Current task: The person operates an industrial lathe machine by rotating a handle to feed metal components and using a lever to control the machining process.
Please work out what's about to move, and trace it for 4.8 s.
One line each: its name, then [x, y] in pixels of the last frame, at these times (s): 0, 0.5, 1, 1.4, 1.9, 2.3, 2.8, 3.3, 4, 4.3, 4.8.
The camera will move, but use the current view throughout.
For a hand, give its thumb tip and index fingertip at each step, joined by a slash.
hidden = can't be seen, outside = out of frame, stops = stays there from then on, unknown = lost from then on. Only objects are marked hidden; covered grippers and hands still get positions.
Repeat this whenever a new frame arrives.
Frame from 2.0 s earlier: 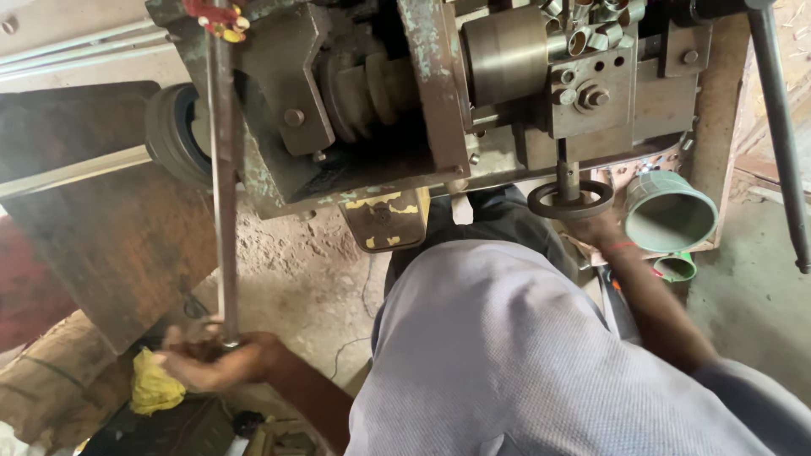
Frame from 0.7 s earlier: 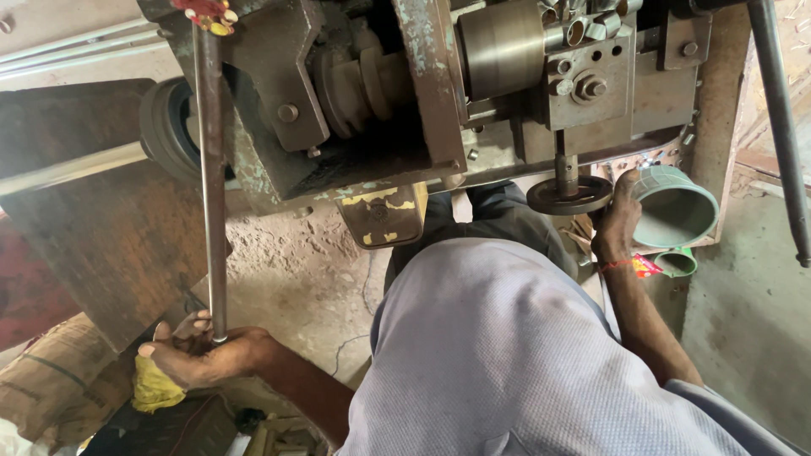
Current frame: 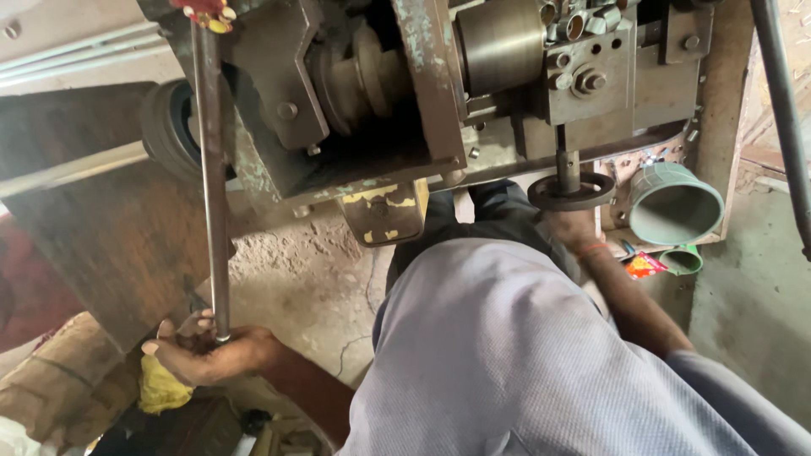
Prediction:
left hand: [161, 346]/[164, 325] [218, 323]/[174, 356] [192, 335]/[161, 342] [160, 353]/[177, 321] [174, 343]/[168, 325] [174, 347]/[163, 329] [211, 320]/[168, 348] [192, 346]/[172, 340] [152, 354]/[165, 319] [149, 351]/[163, 316] [149, 358]/[161, 323]
right hand: [549, 211]/[549, 199] [570, 202]/[567, 191] [576, 198]/[571, 188] [631, 183]/[592, 191] [648, 171]/[614, 198] [537, 214]/[538, 213] [554, 210]/[554, 197] [540, 219]/[535, 229] [599, 214]/[593, 217] [635, 197]/[606, 207] [650, 182]/[614, 175]

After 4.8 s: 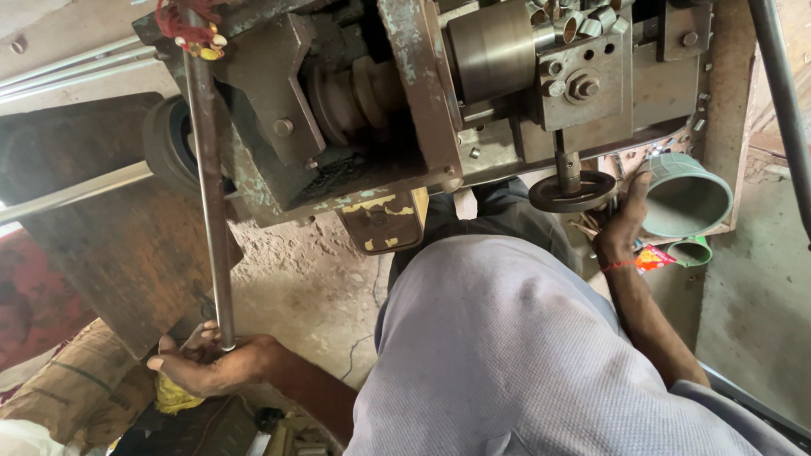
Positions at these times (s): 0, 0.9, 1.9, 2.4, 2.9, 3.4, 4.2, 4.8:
long steel lever with red thread: [212, 185] [213, 181] [213, 187] [220, 189] [214, 187] [216, 187] [228, 186] [214, 188]
left hand: [153, 368]/[165, 332] [160, 363]/[168, 328] [166, 369]/[171, 338] [176, 360]/[165, 341] [191, 352]/[166, 350] [164, 367]/[168, 335] [195, 365]/[186, 347] [159, 366]/[166, 337]
right hand: [650, 178]/[614, 171] [566, 191]/[566, 179] [576, 198]/[571, 188] [648, 177]/[601, 181] [646, 171]/[600, 191] [584, 198]/[566, 210] [564, 200]/[562, 192] [553, 201]/[548, 208]

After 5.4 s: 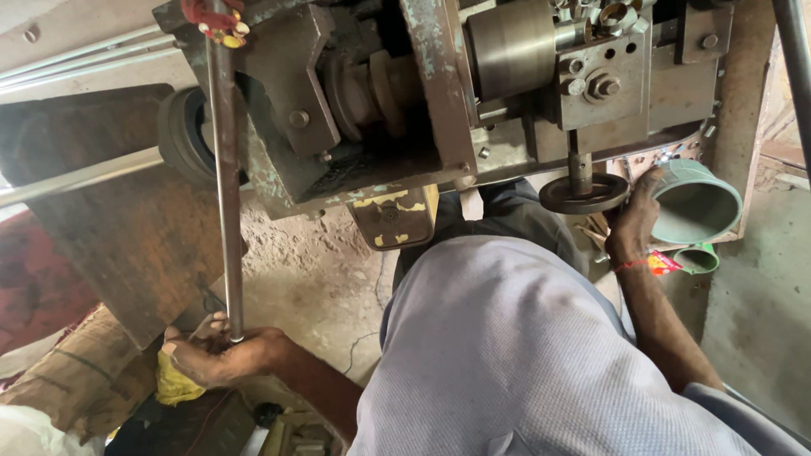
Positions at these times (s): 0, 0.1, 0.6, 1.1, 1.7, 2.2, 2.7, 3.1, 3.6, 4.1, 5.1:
left hand: [167, 352]/[174, 320] [168, 351]/[176, 320] [168, 354]/[177, 321] [166, 359]/[166, 328] [202, 329]/[168, 345] [179, 356]/[173, 327] [169, 352]/[173, 319] [169, 350]/[175, 319] [192, 347]/[172, 333] [224, 326]/[184, 355] [191, 350]/[180, 327]
right hand: [663, 176]/[620, 198] [664, 175]/[624, 198] [591, 200]/[581, 217] [575, 225]/[562, 226] [574, 216]/[568, 204] [627, 192]/[596, 199] [660, 179]/[615, 207] [647, 178]/[609, 206] [597, 211]/[592, 210] [572, 209]/[568, 197] [658, 174]/[613, 196]

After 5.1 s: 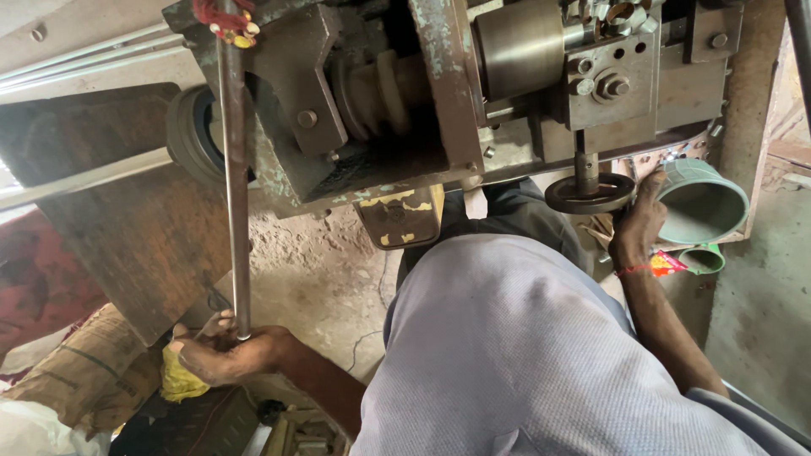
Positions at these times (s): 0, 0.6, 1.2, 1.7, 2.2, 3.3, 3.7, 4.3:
left hand: [194, 349]/[184, 326] [182, 352]/[183, 318] [185, 345]/[179, 323] [233, 330]/[202, 355] [181, 352]/[181, 322] [202, 343]/[184, 330] [179, 353]/[183, 319] [191, 346]/[177, 330]
right hand: [663, 174]/[618, 196] [668, 168]/[628, 194] [592, 217]/[581, 216] [570, 208]/[568, 197] [561, 213]/[562, 211] [635, 184]/[611, 210] [601, 202]/[593, 205] [567, 216]/[560, 214]

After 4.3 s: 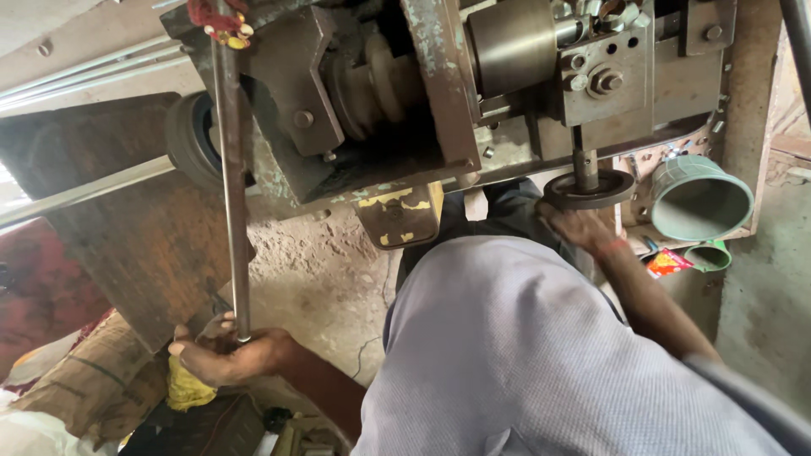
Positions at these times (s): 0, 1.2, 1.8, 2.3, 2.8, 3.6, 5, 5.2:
left hand: [190, 351]/[176, 336] [177, 354]/[182, 321] [184, 345]/[178, 328] [241, 325]/[196, 358] [174, 361]/[180, 327] [166, 355]/[180, 320] [192, 353]/[181, 336] [173, 361]/[183, 324]
right hand: [564, 213]/[558, 212] [658, 170]/[623, 199] [559, 198]/[558, 194] [572, 200]/[566, 192] [586, 201]/[581, 187] [661, 172]/[629, 204] [569, 214]/[564, 207] [580, 209]/[571, 206]

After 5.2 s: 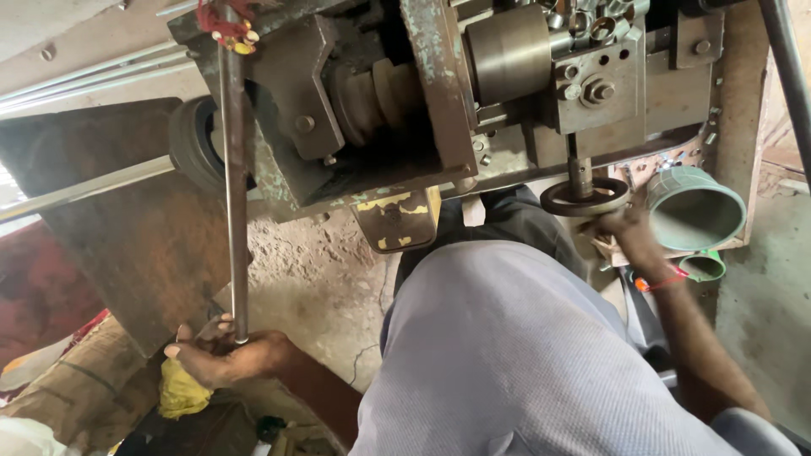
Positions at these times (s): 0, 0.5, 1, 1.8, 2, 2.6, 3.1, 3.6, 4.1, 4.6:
left hand: [177, 357]/[186, 321] [167, 356]/[187, 318] [188, 351]/[182, 325] [166, 352]/[189, 316] [171, 352]/[189, 319] [163, 355]/[180, 321] [173, 358]/[188, 319] [173, 356]/[188, 320] [180, 357]/[194, 321] [199, 326]/[175, 338]
right hand: [580, 216]/[571, 213] [642, 187]/[607, 199] [660, 178]/[610, 191] [572, 212]/[569, 212] [582, 225]/[576, 233] [571, 222]/[564, 221] [631, 190]/[595, 195] [659, 178]/[613, 189] [634, 190]/[602, 198] [588, 221]/[579, 223]

